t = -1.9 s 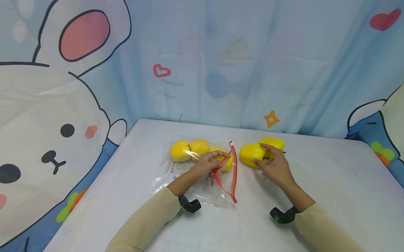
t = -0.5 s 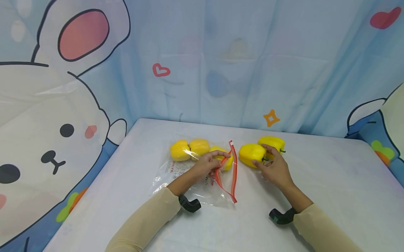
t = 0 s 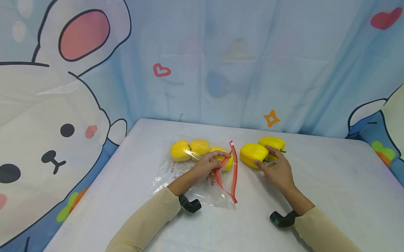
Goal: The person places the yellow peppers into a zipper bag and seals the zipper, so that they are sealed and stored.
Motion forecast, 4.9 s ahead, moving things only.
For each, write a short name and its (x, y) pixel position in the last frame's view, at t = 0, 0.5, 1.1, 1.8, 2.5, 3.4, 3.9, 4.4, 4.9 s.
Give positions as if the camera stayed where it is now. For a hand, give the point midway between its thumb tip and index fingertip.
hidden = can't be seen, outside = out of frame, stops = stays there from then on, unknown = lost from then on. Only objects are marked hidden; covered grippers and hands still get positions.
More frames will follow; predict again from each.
yellow bell pepper: (253, 155) (253, 158) (249, 165) (242, 173) (236, 176) (231, 177) stops
right hand: (271, 152) (271, 154) (268, 160) (260, 165) (253, 170) (245, 172) stops

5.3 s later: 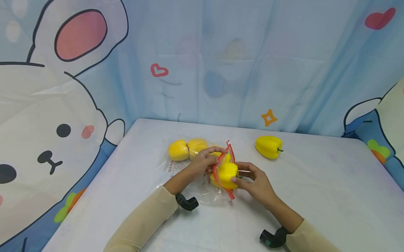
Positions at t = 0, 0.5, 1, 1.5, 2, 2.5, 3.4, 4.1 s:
yellow bell pepper: (224, 176) (222, 175) (220, 177) (219, 177) (219, 177) (219, 178) (217, 177) (215, 178)
right hand: (243, 170) (241, 167) (238, 170) (238, 171) (238, 171) (238, 171) (236, 172) (233, 172)

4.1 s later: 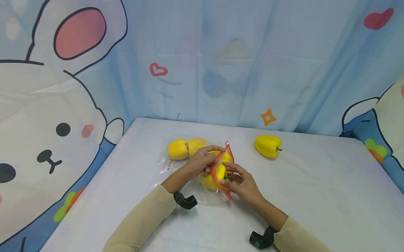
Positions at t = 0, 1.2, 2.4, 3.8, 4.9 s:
yellow bell pepper: (268, 146) (268, 146) (267, 147) (252, 170) (245, 178)
right hand: (232, 172) (287, 138) (284, 142) (270, 164) (261, 170)

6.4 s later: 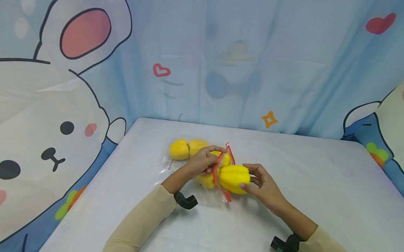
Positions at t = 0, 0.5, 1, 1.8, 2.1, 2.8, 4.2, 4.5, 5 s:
yellow bell pepper: (234, 179) (232, 178) (228, 177) (222, 179) (220, 180) (218, 181) (214, 181) stops
right hand: (251, 173) (249, 173) (245, 172) (239, 175) (239, 177) (238, 177) (235, 178) stops

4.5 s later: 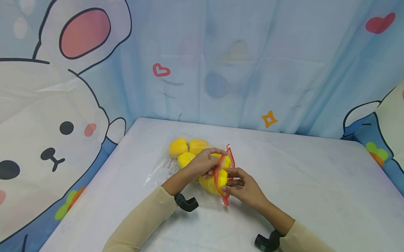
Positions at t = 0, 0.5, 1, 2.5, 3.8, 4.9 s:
clear zipper bag with red seal: (194, 172) (194, 172) (194, 172) (203, 175) stops
left hand: (234, 158) (234, 158) (234, 158) (241, 139) stops
right hand: (234, 177) (232, 177) (232, 176) (246, 170) (244, 141) (243, 141)

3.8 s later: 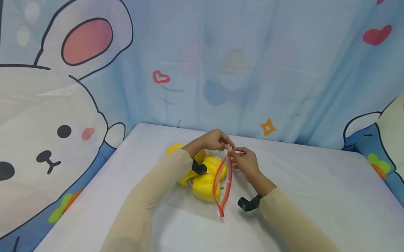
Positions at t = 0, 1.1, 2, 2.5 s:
left hand: (240, 146) (239, 145) (237, 136) (235, 135)
right hand: (241, 148) (239, 148) (237, 170) (235, 191)

